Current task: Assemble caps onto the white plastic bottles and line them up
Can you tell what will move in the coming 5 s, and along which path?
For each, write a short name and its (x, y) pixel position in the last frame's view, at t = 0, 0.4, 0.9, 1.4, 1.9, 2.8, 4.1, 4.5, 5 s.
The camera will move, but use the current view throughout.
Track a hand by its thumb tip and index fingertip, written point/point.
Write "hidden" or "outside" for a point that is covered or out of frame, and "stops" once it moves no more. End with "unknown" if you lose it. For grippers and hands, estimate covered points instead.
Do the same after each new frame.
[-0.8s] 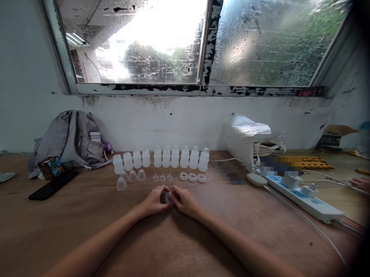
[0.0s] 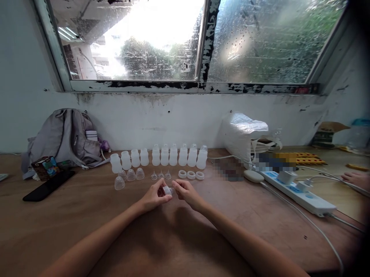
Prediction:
clear silicone nipple: (169, 190) (170, 189) (170, 189) (177, 183) (180, 178) (180, 179) (180, 191) stops
white screw collar ring: (166, 190) (166, 188) (170, 189) (176, 184) (179, 180) (176, 181) (176, 192) stops
white plastic bottle: (145, 158) (145, 158) (145, 158) (146, 158) (150, 164) (163, 190) (161, 195) stops
left hand: (172, 196)/(165, 191) (170, 194)/(164, 190) (173, 196)/(170, 187) (148, 154)/(147, 150) (147, 156)/(150, 155) (164, 196)/(163, 184) (162, 197)/(162, 189) stops
right hand: (173, 181)/(179, 190) (174, 180)/(181, 190) (172, 192)/(171, 185) (179, 180)/(179, 180) (182, 177)/(179, 174) (182, 180)/(177, 175) (178, 183)/(180, 191) (177, 185)/(180, 195) (179, 184)/(184, 194)

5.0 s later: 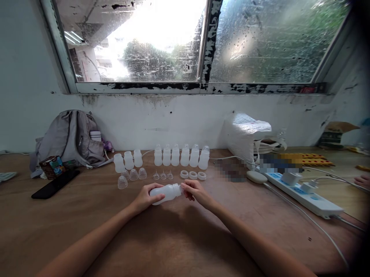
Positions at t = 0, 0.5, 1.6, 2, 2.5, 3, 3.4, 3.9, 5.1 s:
clear silicone nipple: (182, 189) (182, 186) (174, 173) (171, 169) (162, 173) (159, 184) hidden hidden hidden
white screw collar ring: (177, 190) (178, 189) (183, 188) (171, 174) (167, 176) (164, 185) (169, 192) (169, 197) (149, 149)
white plastic bottle: (164, 195) (168, 202) (172, 199) (171, 190) (179, 184) (180, 188) (182, 193) (184, 196) (150, 158)
clear dome cap: (143, 174) (143, 174) (143, 174) (143, 174) (144, 178) (157, 184) (162, 192) (163, 197) (149, 146)
left hand: (164, 196)/(165, 189) (168, 195)/(174, 197) (176, 209)/(173, 187) (163, 191)/(167, 180) (147, 180)/(146, 174) (159, 185)/(157, 180) (166, 195)/(164, 189) (168, 204)/(166, 194) (154, 149)/(148, 143)
right hand: (181, 184)/(186, 194) (180, 189)/(173, 183) (177, 188)/(177, 179) (172, 193)/(172, 188) (182, 180)/(182, 179) (185, 182)/(186, 184) (185, 184)/(188, 188) (187, 185)/(188, 191) (177, 184)/(177, 188)

